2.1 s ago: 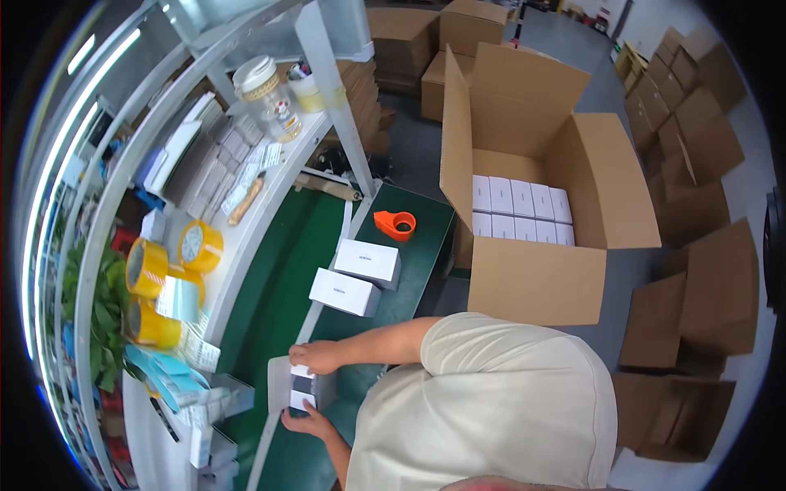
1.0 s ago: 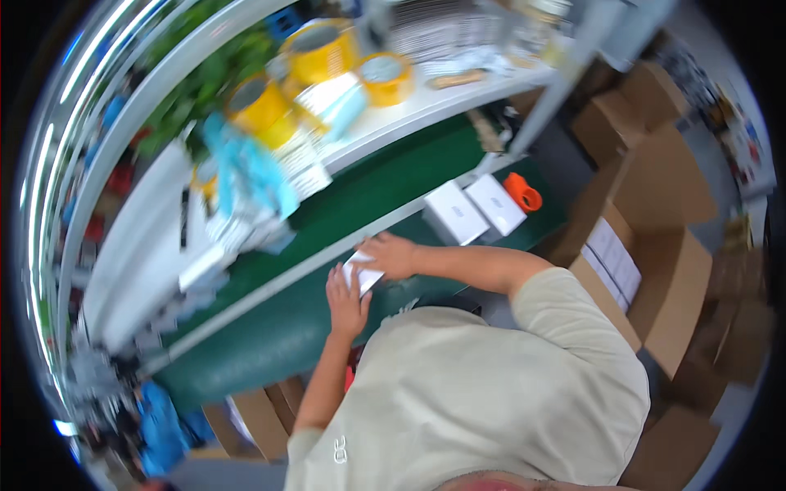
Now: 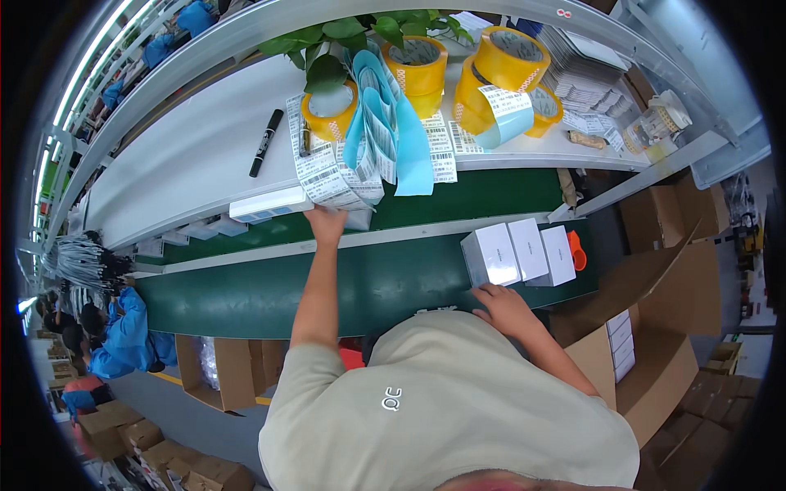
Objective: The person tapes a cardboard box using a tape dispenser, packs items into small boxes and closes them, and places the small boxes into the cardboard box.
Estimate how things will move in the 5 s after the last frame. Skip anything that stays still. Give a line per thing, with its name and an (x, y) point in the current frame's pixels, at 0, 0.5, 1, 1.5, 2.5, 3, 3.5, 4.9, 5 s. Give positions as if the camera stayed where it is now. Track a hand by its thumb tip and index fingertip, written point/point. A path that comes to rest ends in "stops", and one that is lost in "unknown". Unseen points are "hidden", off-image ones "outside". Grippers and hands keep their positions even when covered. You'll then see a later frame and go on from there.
small white box: (356, 218) (383, 271) (387, 279) (388, 273) (461, 251) stops
small white box: hidden hidden hidden hidden hidden (324, 250) (338, 270) (350, 272) (351, 272)
left hand: (343, 204)/(318, 186) (377, 292)/(364, 264) (369, 291)/(350, 265) (380, 295)/(385, 271) (276, 193)/(271, 178) (319, 289)/(317, 287) (348, 291)/(342, 285) (352, 295)/(351, 273) (353, 295)/(351, 272)
right hand: (478, 313)/(477, 289) (410, 290)/(397, 273) (405, 289)/(400, 261) (406, 288)/(386, 265) (456, 334)/(460, 311) (410, 299)/(405, 275) (364, 281)/(360, 265) (372, 285)/(349, 266) (373, 286)/(349, 267)

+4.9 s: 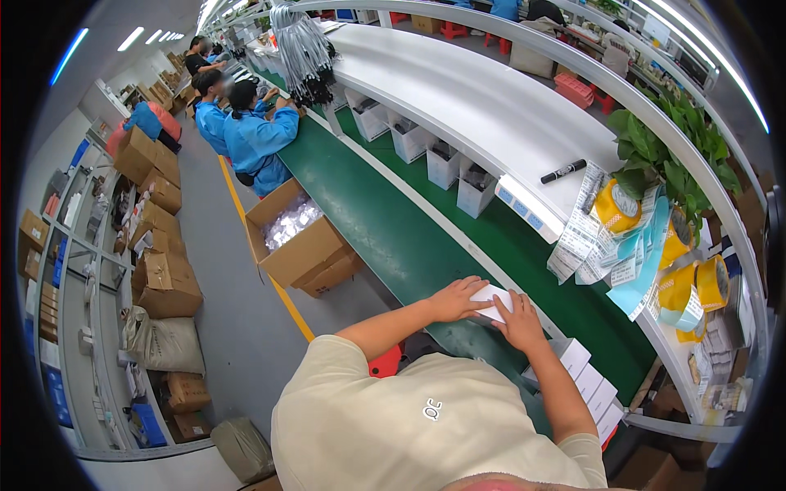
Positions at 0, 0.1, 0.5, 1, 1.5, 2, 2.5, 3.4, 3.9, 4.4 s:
small white box: (609, 420) (609, 420) (609, 420) (609, 420) (611, 414) outside hidden outside hidden hidden
small white box: (601, 399) (601, 399) (601, 399) (601, 399) (596, 401) (627, 475) hidden outside hidden hidden
small white box: (587, 382) (587, 382) (587, 382) (587, 382) (578, 388) (625, 449) hidden outside hidden hidden
small white box: (569, 358) (569, 358) (569, 358) (569, 358) (557, 361) (615, 409) hidden outside hidden hidden
small white box: (493, 302) (493, 303) (497, 302) (526, 335) (530, 337) (606, 359) hidden (601, 489) hidden hidden
left hand: (475, 317)/(493, 303) (475, 318)/(493, 303) (484, 308)/(481, 274) (531, 326)/(526, 320) (520, 325)/(514, 324) (523, 312)/(528, 304) outside/(642, 490) (611, 482)/(613, 472) outside (515, 278)/(526, 252)
right hand: (494, 325)/(496, 298) (494, 326)/(496, 298) (493, 334)/(511, 303) (581, 403)/(600, 398) (609, 402)/(600, 410) outside unknown

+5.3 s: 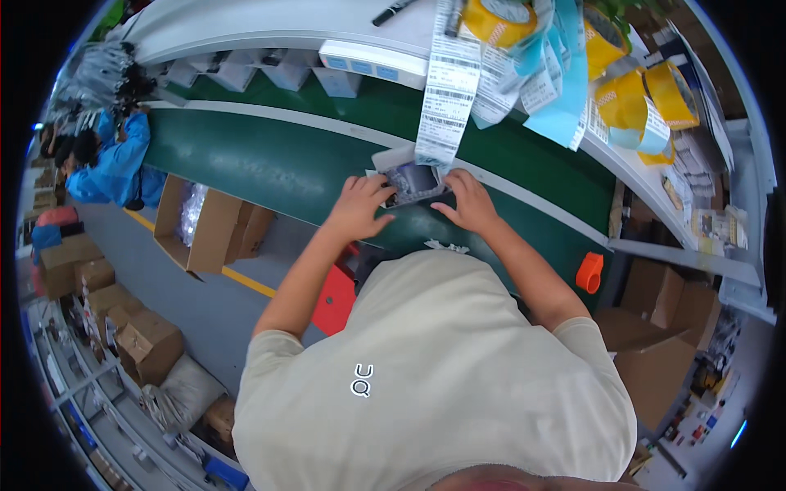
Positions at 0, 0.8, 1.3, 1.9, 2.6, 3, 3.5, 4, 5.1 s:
small white box: (411, 179) (421, 184) (422, 184) (417, 188) (548, 243) (559, 244) stops
small white box: (338, 81) (338, 81) (338, 81) (338, 81) (347, 100) (351, 110) (416, 206) (420, 218) (420, 208)
left hand: (389, 212)/(392, 190) (410, 192)/(389, 168) (419, 206)/(426, 181) (417, 211)/(423, 185) (394, 78)/(360, 63) (363, 139)/(342, 108) (405, 224)/(404, 196) (408, 242)/(421, 210) (415, 231)/(422, 204)
right hand: (438, 203)/(446, 180) (440, 187)/(444, 163) (438, 204)/(423, 174) (434, 206)/(418, 175) (540, 266)/(573, 244) (499, 237)/(515, 207) (441, 227)/(433, 201) (447, 231)/(441, 202) (429, 232)/(423, 194)

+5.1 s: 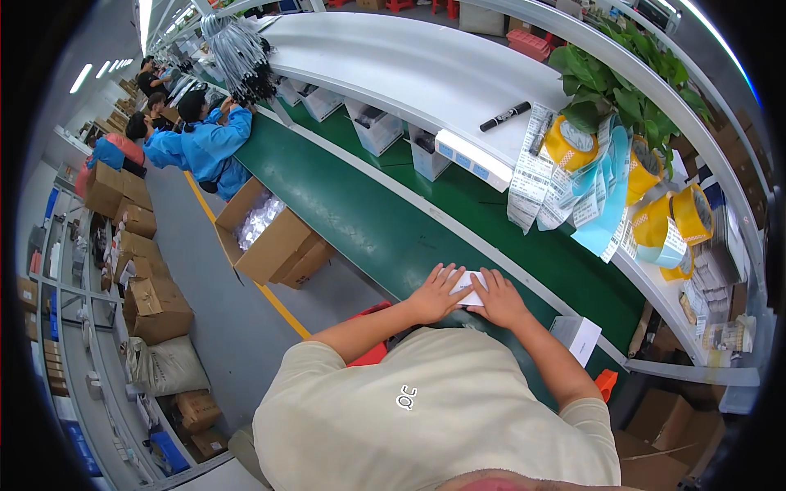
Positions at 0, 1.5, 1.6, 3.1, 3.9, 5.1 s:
small white box: (469, 288) (562, 334) stops
small white box: (430, 156) (451, 220) (456, 231) (475, 295) (537, 303) (542, 311)
small white box: (377, 130) (377, 130) (377, 130) (377, 130) (389, 152) (448, 286)
left hand: (459, 308)/(472, 286) (438, 248)/(438, 221) (439, 263)/(443, 236) (458, 316)/(476, 296) (391, 157)/(370, 140) (434, 303)/(438, 280)
right hand: (470, 312)/(475, 278) (507, 331)/(522, 308) (503, 327)/(518, 304) (477, 319)/(478, 288) (513, 345)/(531, 327) (467, 308)/(462, 284)

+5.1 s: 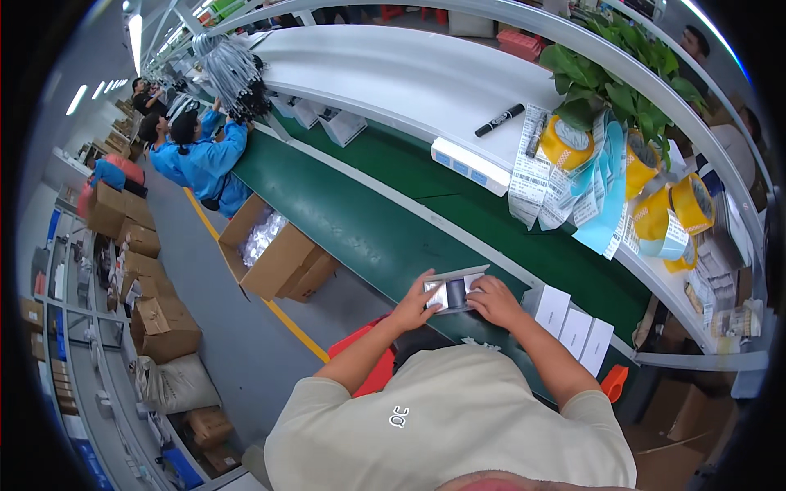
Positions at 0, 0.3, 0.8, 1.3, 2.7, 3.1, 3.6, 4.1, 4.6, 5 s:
small white box: (453, 291) (456, 294) (456, 291) (456, 289) (515, 305) (523, 305) stops
small white box: (343, 126) (343, 126) (343, 126) (343, 126) (343, 126) (314, 70) (429, 240) (445, 277) (453, 284) (453, 283)
left hand: (440, 308)/(443, 285) (437, 307)/(438, 284) (445, 314)/(456, 289) (444, 312)/(455, 291) (353, 136)/(330, 126) (366, 135)/(346, 124) (417, 276)/(393, 239) (433, 296)/(426, 272) (437, 305)/(446, 282) (433, 305)/(446, 283)
right hand: (474, 311)/(467, 288) (475, 299)/(482, 273) (470, 311)/(458, 281) (463, 312)/(454, 283) (507, 333)/(517, 302) (506, 336)/(516, 306) (479, 302)/(487, 273) (461, 301)/(459, 285) (464, 303)/(454, 275) (456, 306)/(447, 276)

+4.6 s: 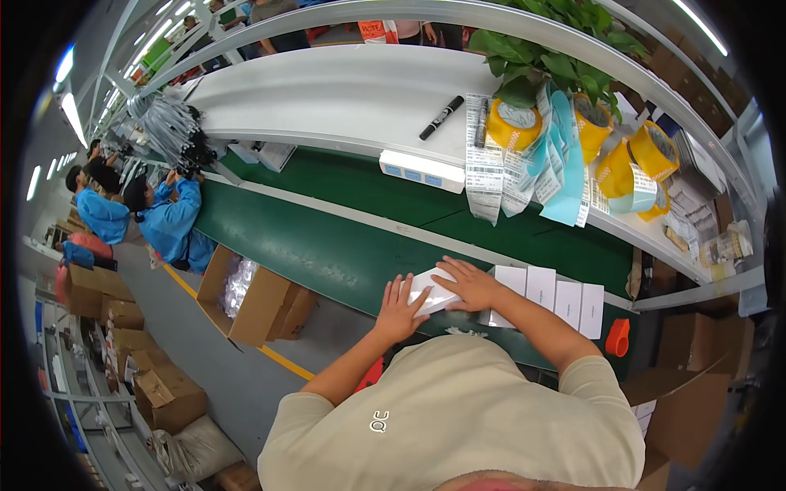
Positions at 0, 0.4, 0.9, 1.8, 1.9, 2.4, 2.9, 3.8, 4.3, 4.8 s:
small white box: (591, 311) (591, 311) (591, 311) (595, 437) (605, 485) outside outside (652, 449) stops
small white box: (566, 304) (566, 304) (566, 304) (585, 414) (610, 457) outside (661, 482) (661, 437) (660, 436) (657, 430)
small white box: (539, 288) (539, 288) (539, 288) (575, 378) (608, 422) (607, 467) (670, 456) (664, 418) stops
small white box: (507, 290) (507, 290) (507, 290) (549, 341) (595, 377) (612, 437) (676, 428) (670, 403) stops
small white box: (432, 291) (431, 290) (467, 269) (554, 307) (599, 332) (628, 417) (682, 400) (678, 392) (677, 391) (671, 390)
left hand: (423, 314)/(425, 289) (419, 314)/(425, 290) (442, 286)/(431, 267) (488, 303)/(499, 287) (526, 345)/(543, 329) (588, 417)/(599, 409) (666, 411)/(674, 388) (686, 379)/(688, 365) (666, 402)/(673, 395) (674, 396)/(678, 386)
right hand: (449, 304)/(432, 280) (442, 309)/(425, 283) (452, 313)/(464, 294) (575, 467)/(577, 451) outside outside outside (661, 448)/(656, 455) (666, 434)/(665, 437) (672, 424)/(666, 429)

